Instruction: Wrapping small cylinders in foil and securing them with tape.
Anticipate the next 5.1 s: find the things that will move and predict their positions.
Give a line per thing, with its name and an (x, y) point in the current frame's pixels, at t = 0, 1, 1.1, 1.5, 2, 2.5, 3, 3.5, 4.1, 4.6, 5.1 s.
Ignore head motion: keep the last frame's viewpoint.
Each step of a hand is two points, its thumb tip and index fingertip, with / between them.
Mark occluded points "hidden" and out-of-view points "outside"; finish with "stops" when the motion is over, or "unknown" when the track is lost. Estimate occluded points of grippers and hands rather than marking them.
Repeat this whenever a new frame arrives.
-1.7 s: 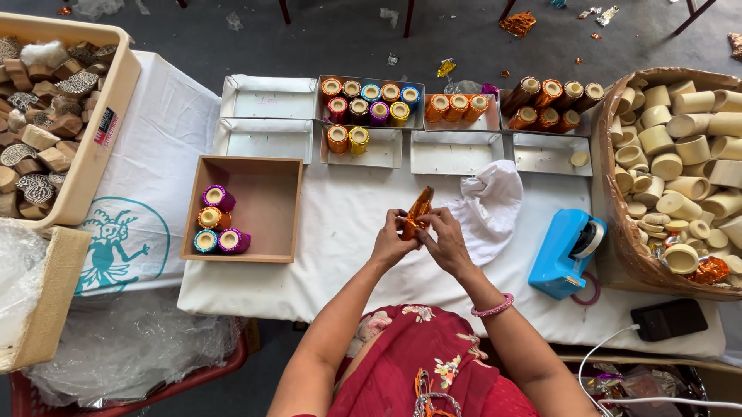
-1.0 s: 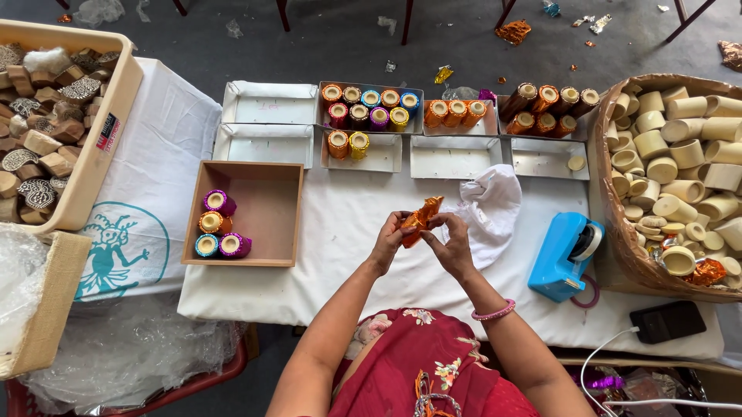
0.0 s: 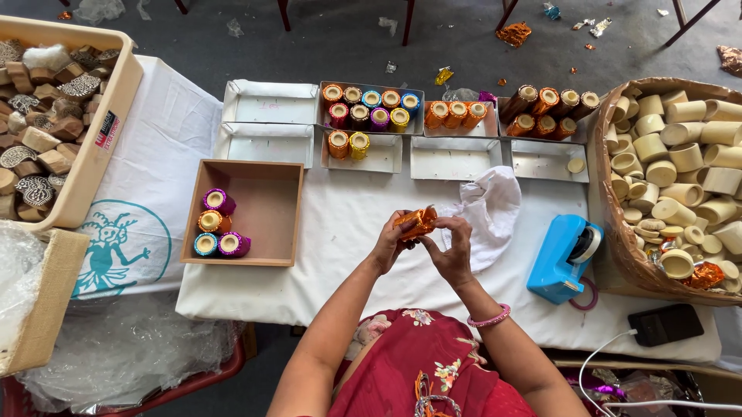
orange foil-wrapped cylinder: (415, 224) (418, 225) (418, 225) (417, 227) (415, 237) (416, 239) (418, 242) (416, 238) stops
left hand: (412, 218)/(413, 215) (413, 222)/(413, 214) (413, 220)/(415, 216) (413, 219)/(413, 212) (416, 248)/(417, 227) (411, 253)/(413, 241) (410, 254)/(415, 241) (411, 250)/(416, 241) stops
right hand: (421, 237)/(437, 224) (423, 236)/(440, 223) (424, 236)/(434, 222) (425, 237)/(438, 221) (421, 249)/(413, 243) (417, 255)/(418, 245) (416, 256)/(419, 238) (416, 256)/(420, 241) (601, 192)/(613, 186) (616, 179)/(624, 164) (606, 190)/(617, 178)

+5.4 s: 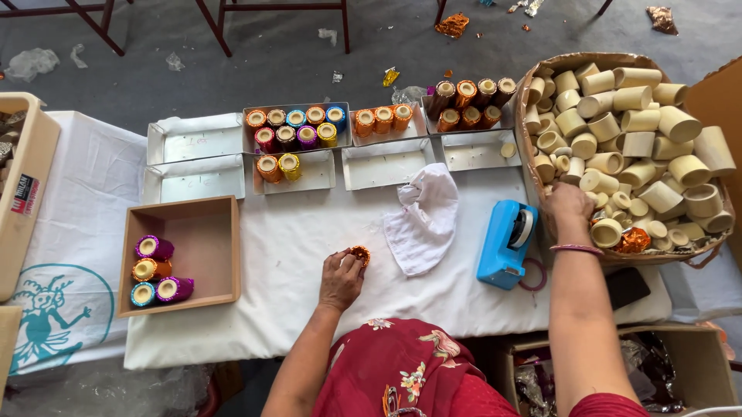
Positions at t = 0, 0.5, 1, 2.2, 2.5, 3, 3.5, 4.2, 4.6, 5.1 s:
orange foil-wrapped cylinder: (358, 257) (358, 256) (349, 266) (349, 262) (350, 267) (368, 260) (432, 169) (469, 115) stops
small round cream cap: hidden (453, 219) (355, 266) (350, 258) (350, 263) (368, 258) (439, 166) (471, 111) stops
left hand: (363, 268)/(362, 260) (361, 267)/(361, 260) (360, 274)/(345, 253) (350, 259)/(350, 252) (344, 260)/(342, 246) (342, 288)/(314, 232) (343, 299)/(316, 235) (346, 299)/(318, 235) stops
right hand: (543, 192)/(556, 192) (458, 217)/(463, 212) (360, 271)/(359, 261) (357, 266)/(357, 264) (367, 277)/(352, 251) (366, 268)/(364, 245) (428, 175)/(439, 151) (464, 122)/(490, 87) (465, 124)/(492, 89) (460, 125)/(477, 93)

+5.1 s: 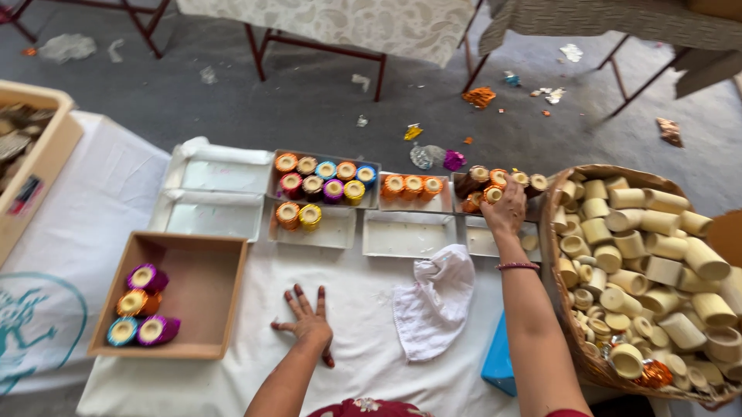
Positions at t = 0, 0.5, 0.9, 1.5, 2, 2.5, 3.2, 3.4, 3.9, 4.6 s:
orange foil-wrapped cylinder: (492, 197) (342, 222) (326, 218) (327, 225) stops
small round cream cap: (494, 195) (346, 219) (328, 216) stops
bare cream cylinder: hidden hidden hidden hidden (614, 272) (607, 275) (353, 316) (347, 324) (358, 328) (362, 327)
white cloth: (434, 301) (434, 301) (434, 301) (434, 301) (434, 301) (434, 301) (435, 294) (428, 303) (382, 309) (380, 333)
left hand: (336, 364)/(318, 286) (335, 361)/(320, 282) (334, 365)/(321, 284) (333, 357)/(317, 280) (327, 354)/(310, 279) (326, 357)/(312, 294) (346, 304)/(350, 301) (343, 306)/(346, 308) (354, 311)/(361, 314) (354, 302)/(357, 310)
right hand: (482, 201)/(505, 175) (344, 232)/(346, 197) (327, 228)/(329, 193) (376, 236)/(384, 204) (591, 279)/(628, 263) (581, 275)/(610, 273) (436, 290)/(467, 280) (417, 312)/(423, 299) (393, 306)/(395, 301) (382, 318)/(377, 309)

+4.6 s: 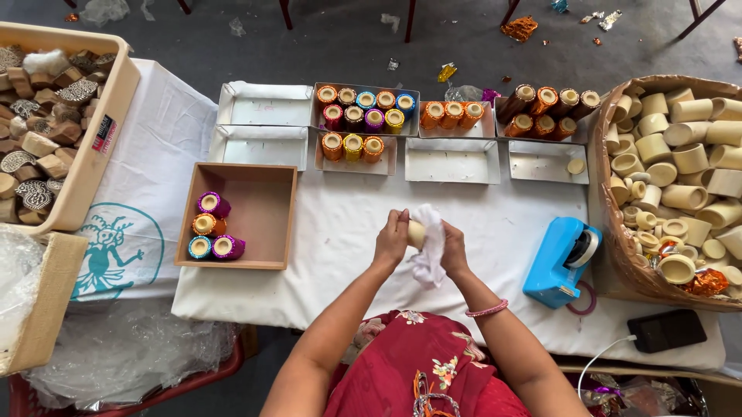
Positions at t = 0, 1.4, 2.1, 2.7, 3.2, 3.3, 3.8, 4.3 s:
bare cream cylinder: (414, 233) (413, 217) (423, 224) (404, 223) (418, 224) (425, 229) (419, 220) (422, 226)
white cloth: (429, 244) (437, 216) (433, 244) (412, 205) (432, 248) (439, 244) (444, 212) (434, 229)
left hand: (405, 212)/(407, 222) (414, 215)/(406, 205) (423, 236)/(415, 212) (394, 203)/(405, 222) (424, 232)/(409, 216) (423, 242)/(419, 222) (417, 214)/(417, 227) (433, 236)/(419, 217)
right hand: (431, 229)/(426, 222) (439, 214)/(441, 205) (434, 218)/(428, 213) (413, 240)/(418, 228) (436, 221)/(431, 217) (443, 215)/(437, 212) (425, 235)/(435, 214) (438, 215)/(433, 214)

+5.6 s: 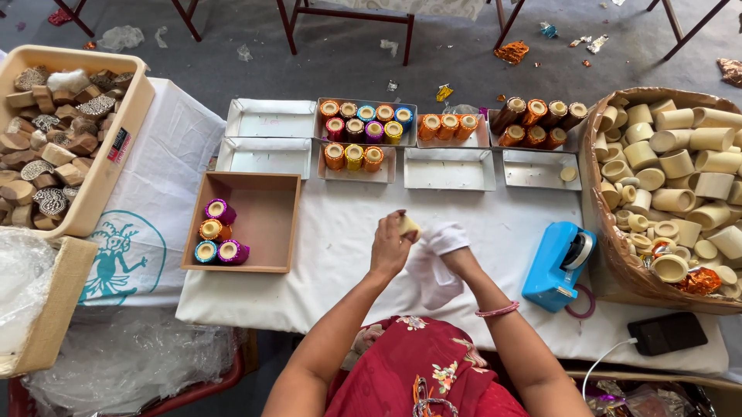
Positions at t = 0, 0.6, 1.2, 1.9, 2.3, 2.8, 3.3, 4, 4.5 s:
bare cream cylinder: (408, 227) (407, 230) (428, 243) (419, 228) stops
white cloth: (438, 259) (424, 252) (438, 247) (433, 233) (417, 245) (429, 235) (434, 246) (415, 238) (429, 243)
left hand: (414, 233)/(404, 212) (402, 223)/(404, 222) (426, 257)/(435, 235) (421, 230)/(417, 232) (407, 224)/(420, 239) (429, 239)/(413, 224) (427, 252)/(418, 225) (401, 225)/(416, 245) (423, 237)/(413, 220)
right hand: (436, 244)/(430, 234) (426, 244)/(429, 234) (441, 214)/(427, 220) (440, 219)/(435, 215) (412, 258)/(408, 251) (433, 222)/(429, 214) (429, 218)/(422, 219) (408, 253)/(413, 232) (432, 219)/(425, 216)

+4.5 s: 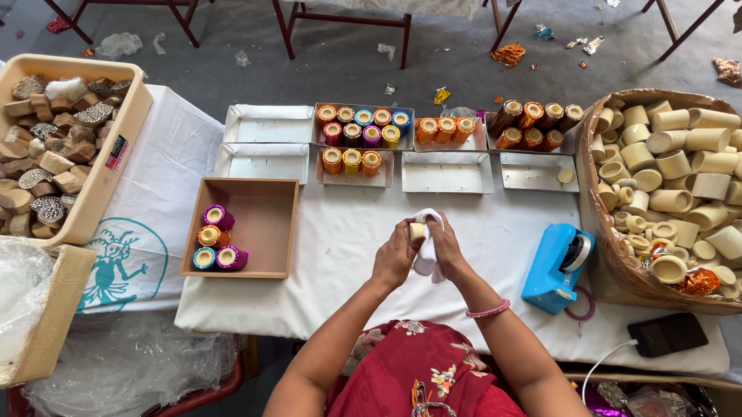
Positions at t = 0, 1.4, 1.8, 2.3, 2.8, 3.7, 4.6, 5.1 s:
bare cream cylinder: (417, 233) (413, 236) (410, 221) (415, 237) (406, 238) (393, 238) (423, 230) (411, 226)
white cloth: (428, 244) (431, 247) (421, 237) (432, 248) (413, 236) (407, 263) (439, 256) (424, 248)
left hand: (421, 238)/(411, 221) (419, 251)/(406, 223) (411, 226)/(412, 233) (425, 249)/(414, 224) (410, 246)/(407, 232) (385, 225)/(404, 229) (429, 243)/(412, 222) (408, 218)/(405, 216)
right hand: (430, 220)/(423, 217) (431, 235)/(426, 223) (421, 224)/(423, 209) (434, 219)/(428, 225) (405, 229)/(412, 210) (410, 260)/(405, 251) (428, 230)/(422, 222) (423, 235)/(419, 226)

